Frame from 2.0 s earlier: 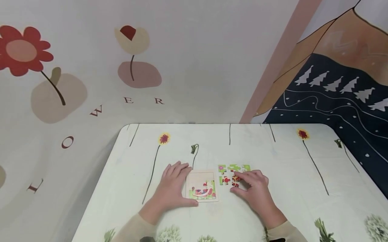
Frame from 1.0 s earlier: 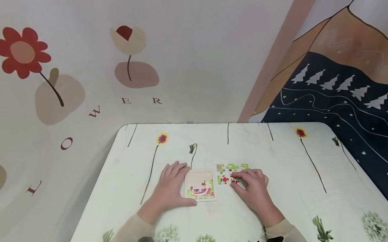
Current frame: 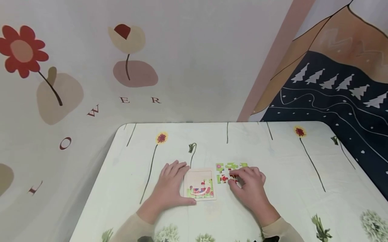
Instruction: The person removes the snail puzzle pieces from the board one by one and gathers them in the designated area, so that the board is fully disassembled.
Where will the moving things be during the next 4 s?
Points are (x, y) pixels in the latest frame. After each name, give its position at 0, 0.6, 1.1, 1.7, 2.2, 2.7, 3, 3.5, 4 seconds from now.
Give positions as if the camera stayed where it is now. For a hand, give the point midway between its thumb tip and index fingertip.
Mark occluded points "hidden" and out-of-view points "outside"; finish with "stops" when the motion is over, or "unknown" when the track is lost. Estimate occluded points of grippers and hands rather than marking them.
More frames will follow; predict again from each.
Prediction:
green puzzle edge piece with red dot: (207, 183) (207, 183) (207, 183) (207, 183) (207, 184) (207, 184) (207, 184) (208, 183) (215, 180)
right hand: (224, 178) (210, 179) (198, 184) (198, 185) (200, 185) (201, 184) (201, 184) (203, 182) (211, 178)

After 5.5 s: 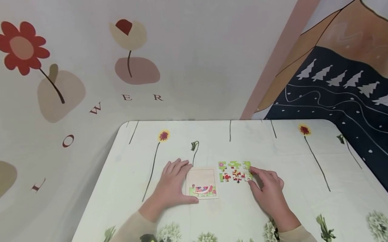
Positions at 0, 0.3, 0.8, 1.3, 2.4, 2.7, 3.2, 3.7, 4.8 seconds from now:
right hand: (245, 175) (245, 177) (240, 177) (229, 178) (187, 190) stops

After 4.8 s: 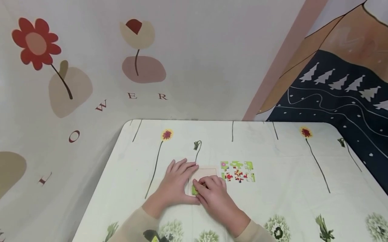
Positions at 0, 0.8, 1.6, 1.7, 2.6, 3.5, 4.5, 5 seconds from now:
green puzzle corner piece with snail tail: (195, 190) (215, 187) (227, 191) stops
right hand: (189, 189) (210, 189) (223, 195) (222, 195) (211, 191) (198, 190) (199, 191) (202, 190)

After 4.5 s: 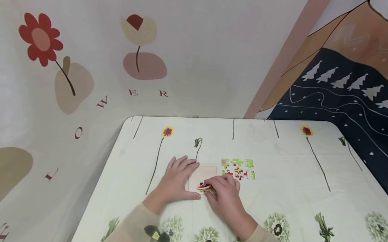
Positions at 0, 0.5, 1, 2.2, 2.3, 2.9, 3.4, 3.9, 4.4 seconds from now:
puzzle piece with red and white snail body: (204, 187) (207, 186) (219, 185) (240, 187) stops
right hand: (199, 188) (203, 188) (215, 188) (236, 188) (237, 188) (224, 187) (206, 186) stops

